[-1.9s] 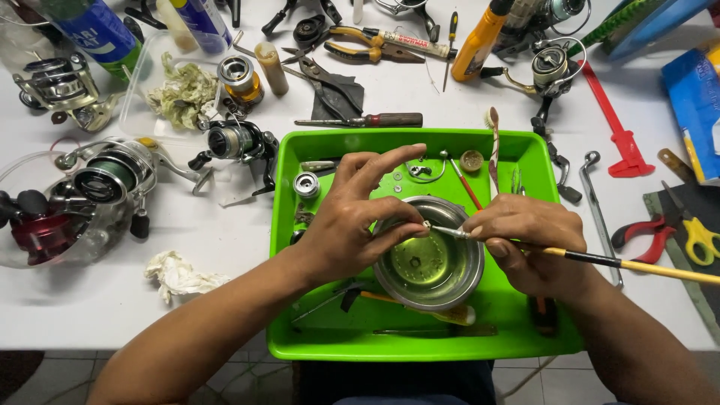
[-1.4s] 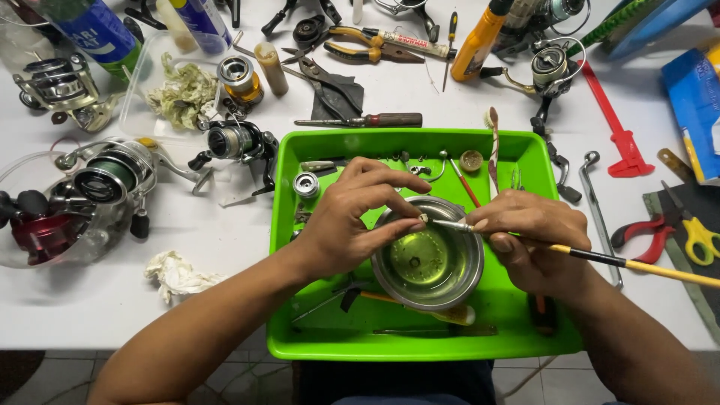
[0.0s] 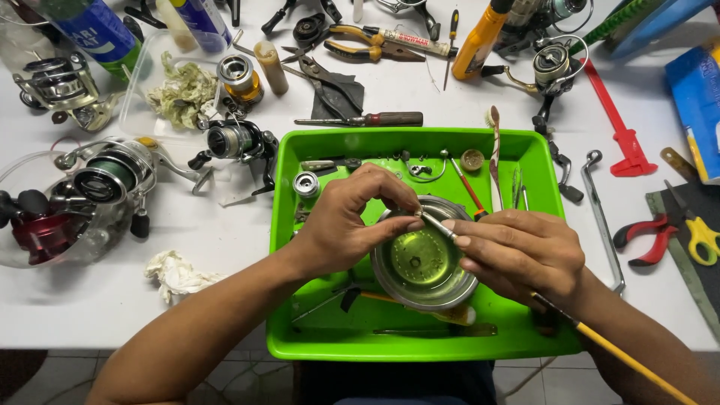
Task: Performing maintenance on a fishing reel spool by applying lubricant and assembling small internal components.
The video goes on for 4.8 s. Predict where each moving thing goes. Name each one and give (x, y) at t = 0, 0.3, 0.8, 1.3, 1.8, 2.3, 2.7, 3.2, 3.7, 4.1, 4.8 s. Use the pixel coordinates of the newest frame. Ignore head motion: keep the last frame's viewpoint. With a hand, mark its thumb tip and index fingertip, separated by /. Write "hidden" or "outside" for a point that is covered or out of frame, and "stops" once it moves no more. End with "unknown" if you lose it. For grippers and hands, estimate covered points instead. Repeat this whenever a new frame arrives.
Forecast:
long yellow-handled paintbrush: (559, 311) (559, 310) (552, 316) (551, 314) (552, 315) (555, 316) (552, 315) (562, 315) (553, 318) (556, 316) (550, 322)
left hand: (419, 222)/(416, 205) (419, 221)/(419, 202) (418, 224)/(419, 209) (415, 222)/(420, 205) (418, 222)/(423, 202) (417, 217)/(424, 201) (419, 217)/(430, 207) (420, 218)/(428, 205) (421, 219)/(429, 208) (425, 224)/(436, 209) (420, 233)/(425, 215)
right hand: (460, 256)/(451, 243) (458, 257)/(449, 243) (456, 257)/(447, 246) (458, 254)/(448, 244) (463, 254)/(451, 245) (467, 250)/(455, 242) (458, 256)/(446, 247) (467, 253)/(456, 246) (466, 252)/(454, 242) (459, 257)/(446, 248) (459, 264)/(451, 258)

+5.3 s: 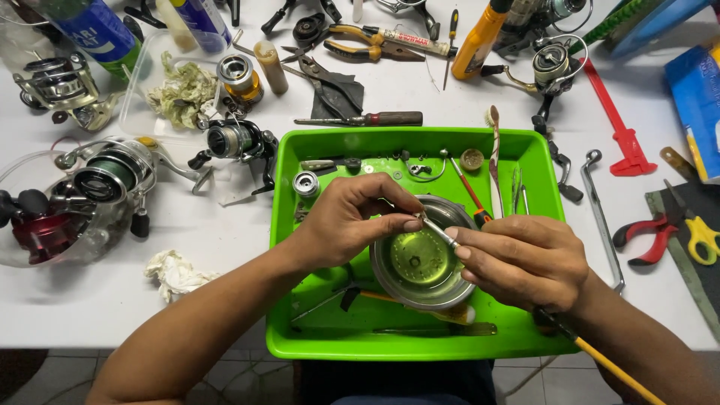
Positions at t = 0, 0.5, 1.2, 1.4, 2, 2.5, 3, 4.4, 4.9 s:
long yellow-handled paintbrush: (556, 323) (566, 317) (565, 321) (576, 314) (560, 323) (589, 278) (581, 279) (582, 284) (580, 286)
left hand: (417, 226)/(420, 205) (413, 222)/(416, 208) (410, 214)/(423, 205) (411, 211)/(426, 207) (414, 218)/(427, 215) (413, 225)/(424, 214) stops
right hand: (466, 264)/(457, 256) (473, 258)/(472, 242) (471, 259)/(472, 243) (474, 259)/(470, 241) (466, 266)/(465, 249) (489, 258)/(476, 238) (481, 260)/(465, 246) (482, 251)/(470, 237) (480, 257)/(467, 240)

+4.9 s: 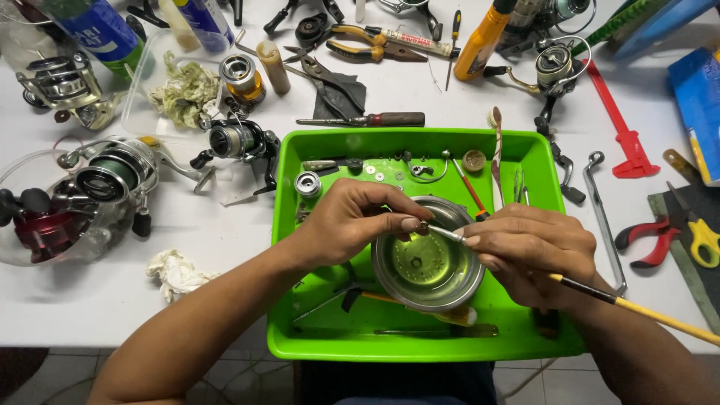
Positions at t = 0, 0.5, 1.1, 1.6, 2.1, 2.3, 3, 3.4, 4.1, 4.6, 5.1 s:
long yellow-handled paintbrush: (583, 288) (583, 288) (594, 228) (555, 235) (555, 261) (554, 254) (565, 221) (569, 209) (574, 188) (581, 173) (587, 220)
small brass bushing: (422, 226) (424, 229) (413, 238) (406, 244) (405, 240) hidden hidden hidden hidden hidden hidden
left hand: (418, 226)/(429, 216) (421, 232)/(427, 220) (411, 237)/(425, 224) (400, 247)/(394, 243) (398, 243)/(394, 239) (399, 244)/(394, 241) (404, 236)/(394, 234) (423, 238)/(422, 230) (419, 261)/(414, 237) (433, 245)/(417, 233) (420, 232)/(416, 226)
right hand: (482, 258)/(469, 241) (482, 259)/(469, 243) (506, 213)/(492, 214) (442, 260)/(436, 243) (434, 251)/(427, 240) (431, 250)/(437, 242) (436, 253)/(441, 244) (443, 244)/(447, 234) (451, 231)/(457, 224) (460, 217)/(468, 214) (480, 202)/(477, 189)

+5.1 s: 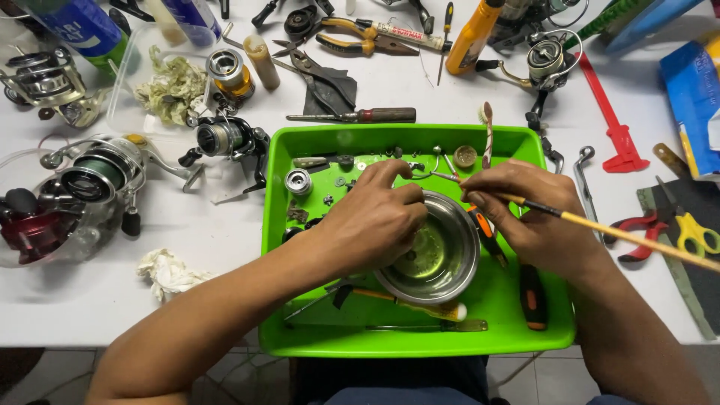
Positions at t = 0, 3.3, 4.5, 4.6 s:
long yellow-handled paintbrush: (574, 218) (421, 189) (427, 183) (427, 185)
left hand: (411, 228)/(407, 223) (414, 239)/(433, 225) (409, 244)/(434, 230) (407, 246)/(435, 231)
right hand: (469, 200)/(466, 186) outside/(685, 400) (479, 169)/(461, 136) (450, 191)/(425, 158)

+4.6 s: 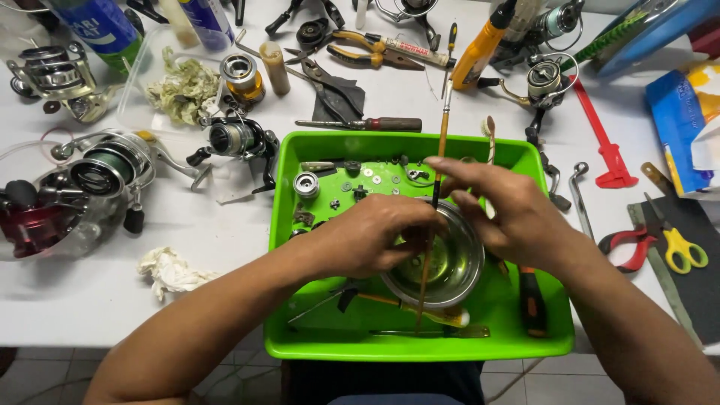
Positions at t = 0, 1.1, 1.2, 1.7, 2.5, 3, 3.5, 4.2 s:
long yellow-handled paintbrush: (436, 191) (495, 216) (483, 218) (567, 202) (478, 203) (525, 190) (569, 215) (541, 182)
small brass bushing: hidden (437, 226) (438, 228) (500, 215) (466, 199) (449, 191) stops
small dark metal ring: hidden (413, 255) (413, 255) (413, 255) (413, 255) (413, 255) (411, 249) (409, 240)
round steel bowl: (431, 253) (431, 253) (431, 253) (431, 253) (416, 250) stops
left hand: (415, 251)/(444, 236) (432, 236)/(437, 194) (432, 237)/(441, 188) (431, 217)/(431, 190) (379, 220)/(397, 188) (387, 230)/(401, 203) (396, 264)/(395, 258) (398, 254)/(405, 236)
right hand: (458, 198)/(437, 165) (447, 233)/(452, 208) (442, 237)/(444, 217) (483, 231)/(501, 213) (457, 197)/(454, 185) (491, 179)/(474, 153) (517, 223)/(506, 209) (444, 242)/(444, 232)

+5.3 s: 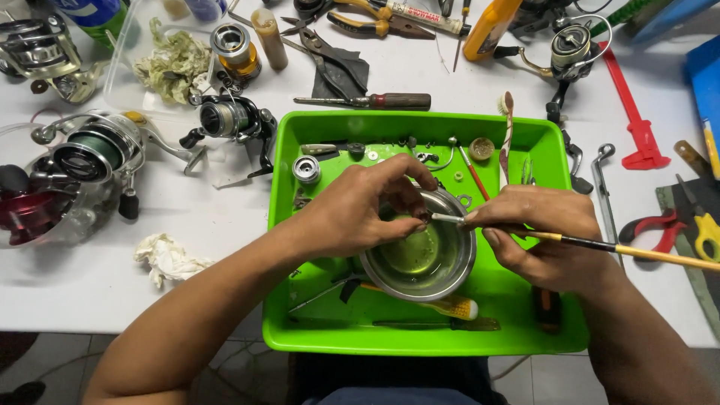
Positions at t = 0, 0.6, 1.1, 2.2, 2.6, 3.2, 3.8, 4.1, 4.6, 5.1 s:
long yellow-handled paintbrush: (585, 243) (580, 258) (578, 252) (587, 257) (586, 259) (579, 256) (580, 262) (582, 258) (586, 255) (579, 253)
left hand: (420, 228)/(432, 192) (416, 228)/(428, 198) (416, 227)/(428, 201) (423, 226)/(439, 205) (422, 224)/(435, 207) (419, 228)/(437, 211) (420, 228)/(436, 211) (418, 228)/(435, 213) stops
right hand: (482, 233)/(469, 223) (472, 234)/(458, 225) (469, 233)/(454, 227) (489, 231)/(471, 224) (491, 231)/(469, 226) (473, 238)/(456, 231) (479, 238)/(459, 236) (483, 235)/(463, 233) (484, 235)/(464, 233) (476, 237)/(455, 233)

